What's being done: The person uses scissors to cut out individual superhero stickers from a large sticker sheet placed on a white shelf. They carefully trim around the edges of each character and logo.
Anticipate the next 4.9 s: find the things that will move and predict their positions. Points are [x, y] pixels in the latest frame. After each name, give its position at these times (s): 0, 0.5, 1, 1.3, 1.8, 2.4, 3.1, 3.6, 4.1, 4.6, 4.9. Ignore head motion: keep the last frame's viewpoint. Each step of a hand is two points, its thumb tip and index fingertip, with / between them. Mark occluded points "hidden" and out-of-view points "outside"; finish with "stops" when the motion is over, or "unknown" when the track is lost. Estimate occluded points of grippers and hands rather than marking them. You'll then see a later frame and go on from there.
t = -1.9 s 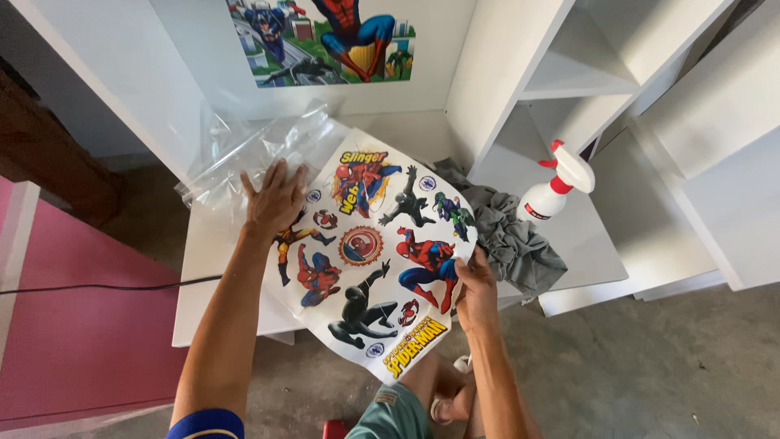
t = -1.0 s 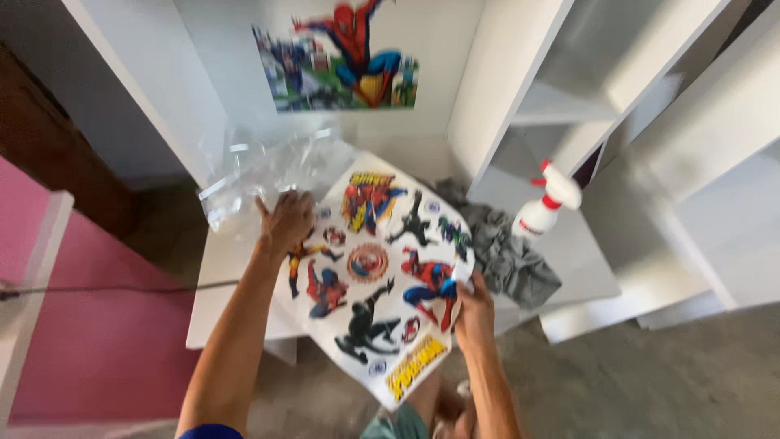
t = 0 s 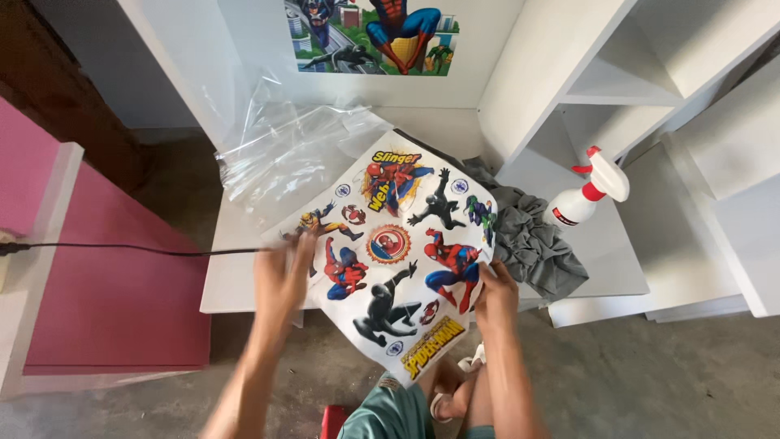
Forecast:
Spider-Man sticker sheet: [390, 250] [391, 243] [373, 231] [376, 229] [398, 242] [408, 231] [414, 231] [417, 232] [407, 228] stops
orange-handled scissors: hidden hidden [452, 243] [462, 263] [480, 299] [504, 346] [496, 407] [455, 392] [445, 394] [433, 374] [433, 382]
left hand: [315, 233]/[324, 244] [384, 300]/[384, 297] [313, 265]/[333, 270] [330, 268]/[348, 269] [399, 299]/[403, 289] [424, 295]/[419, 287] [441, 299]/[436, 295] [418, 332]/[457, 278] [407, 314]/[439, 280] [415, 358]/[414, 341] [419, 309]/[426, 321]
right hand: [481, 264]/[479, 253] [492, 243]/[496, 247] [451, 330]/[453, 319] [460, 255]/[454, 242] [481, 256]/[479, 258] [489, 371]/[507, 336] outside/[475, 396] [464, 424]/[431, 398] [451, 435]/[421, 399] [424, 415]/[428, 377] [427, 418]/[419, 396]

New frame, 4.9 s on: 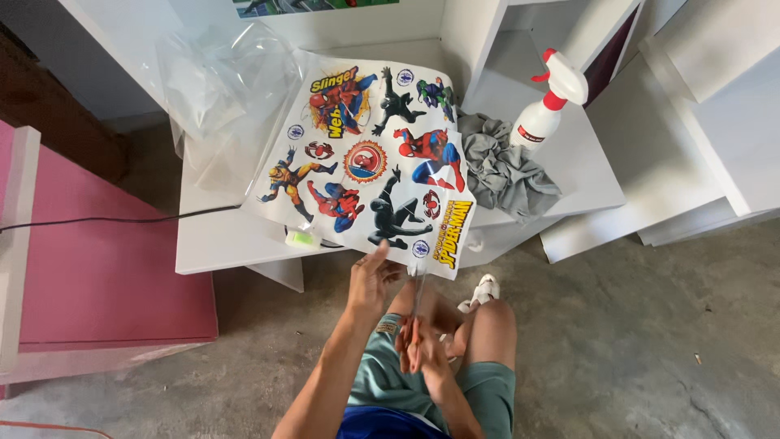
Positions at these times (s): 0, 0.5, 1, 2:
Spider-Man sticker sheet: [364, 163] [368, 163] [367, 163] [346, 115]
orange-handled scissors: [414, 315] [412, 291] [413, 287] [409, 214]
left hand: [388, 245]/[397, 257] [406, 243]/[400, 258] [409, 241]/[404, 257] [399, 167]/[400, 178]
right hand: [410, 347]/[402, 329] [403, 314]/[401, 307] [405, 314]/[402, 303] [404, 226]/[399, 233]

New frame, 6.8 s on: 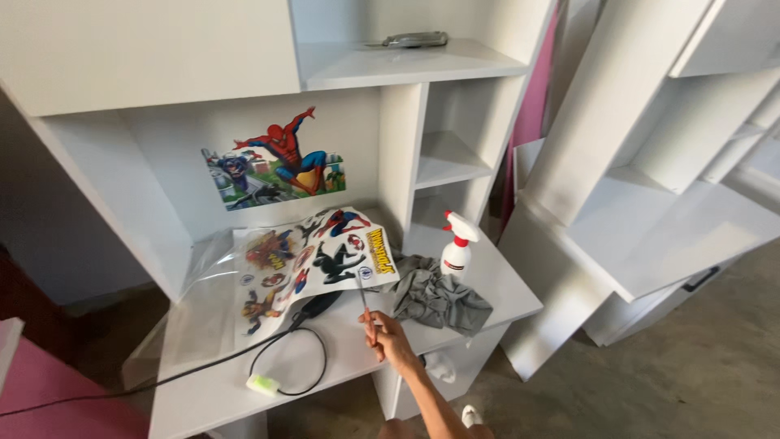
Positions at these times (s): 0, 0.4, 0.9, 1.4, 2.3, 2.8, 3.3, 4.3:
right hand: [364, 329]/[359, 325] [365, 324]/[363, 332] [363, 331]/[366, 338] [365, 338]/[366, 339] [358, 345]/[352, 340] [356, 345]/[350, 335] [349, 344]/[342, 330] [349, 320]/[347, 322]

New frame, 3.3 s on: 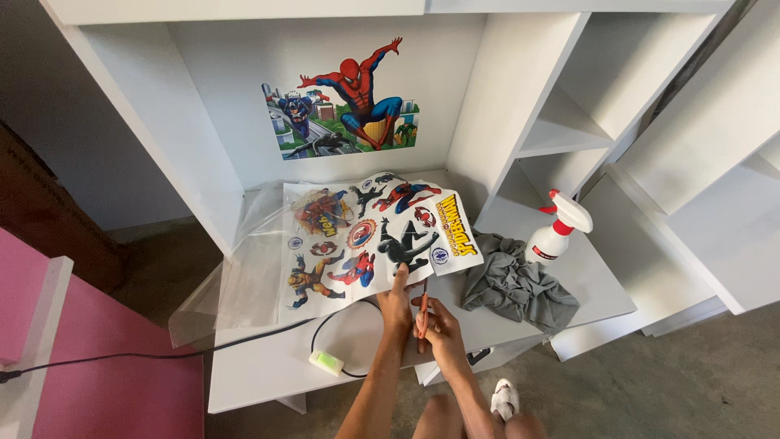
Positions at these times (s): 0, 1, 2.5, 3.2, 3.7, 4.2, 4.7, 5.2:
orange-handled scissors: [424, 298] [426, 295] [423, 294] [422, 295] [422, 292] [424, 290] [434, 296] [456, 302]
left hand: [404, 266]/[400, 259] [396, 276]/[401, 267] [397, 275]/[387, 268] [394, 276]/[385, 267] [397, 279]/[392, 273] [397, 274]/[390, 266] stops
right hand: [419, 326]/[411, 309] [420, 299]/[415, 300] [418, 289]/[412, 290] [418, 290]/[413, 290] [419, 289]/[415, 292] [422, 286]/[416, 288] [429, 309]/[416, 304] [459, 319]/[438, 314]

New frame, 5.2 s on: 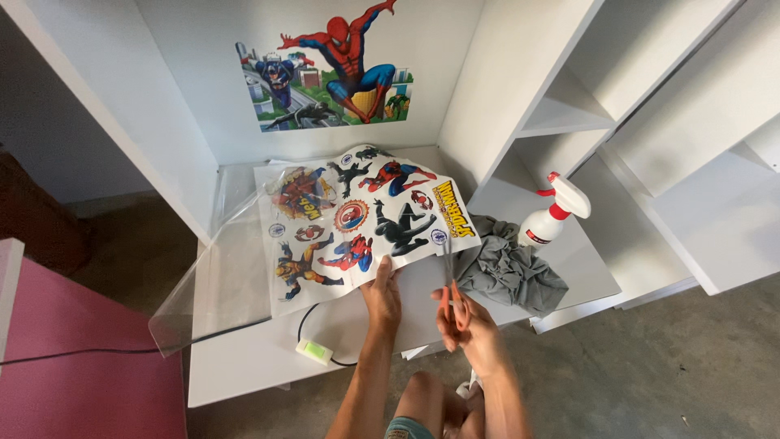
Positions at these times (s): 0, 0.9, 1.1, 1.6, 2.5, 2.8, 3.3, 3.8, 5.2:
Spider-Man sticker sheet: [353, 219] [364, 218] [366, 219] [364, 221] [366, 218] [366, 217] [367, 219] [377, 218] [369, 220]
orange-handled scissors: [451, 288] [426, 277] [419, 277] [411, 278] [411, 278] [411, 279] [410, 279] [411, 282] [461, 321]
left hand: [387, 259]/[374, 244] [392, 261]/[376, 244] [395, 262]/[383, 248] [397, 261]/[381, 249] [401, 260]/[382, 244] [396, 262]/[384, 249] [399, 262]/[385, 248] [398, 256]/[386, 244] [446, 264]/[440, 257]
right hand: [455, 306]/[431, 299] [422, 277]/[425, 289] [414, 275]/[418, 273] [417, 268]/[411, 252] [407, 271]/[409, 253] [403, 275]/[407, 254] [399, 274]/[409, 252] [405, 276]/[419, 251] [467, 347]/[464, 329]

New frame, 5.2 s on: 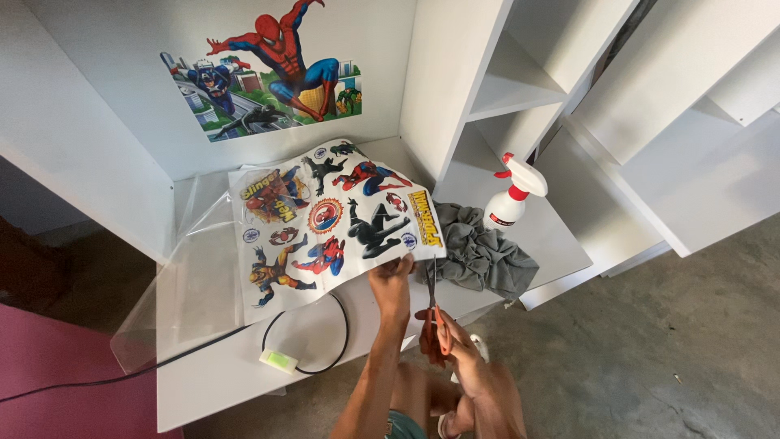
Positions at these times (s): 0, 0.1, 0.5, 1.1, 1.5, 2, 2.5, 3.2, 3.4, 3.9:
Spider-Man sticker sheet: [328, 219] [329, 221] [331, 232] [334, 248] [335, 257] [341, 250] [347, 251] [361, 241] stops
orange-handled scissors: [434, 310] [439, 316] [489, 331] [492, 368] [471, 359] [432, 345] [418, 333] [412, 310] stops
left hand: [411, 255]/[405, 248] [410, 260]/[406, 260] [414, 279]/[405, 258] [405, 291]/[395, 296] [390, 301]/[380, 295] [398, 297]/[385, 289] [373, 304]/[380, 296] [385, 296]/[371, 276] [386, 296]/[369, 275] [384, 298]/[365, 279]
right hand: [441, 335]/[438, 317] [446, 343]/[442, 340] [504, 358]/[463, 333] [501, 400]/[469, 378] [501, 373]/[452, 376] [457, 356]/[410, 364] [427, 357]/[417, 322] [417, 305]/[415, 283] [413, 305]/[414, 281] [413, 308]/[420, 284]

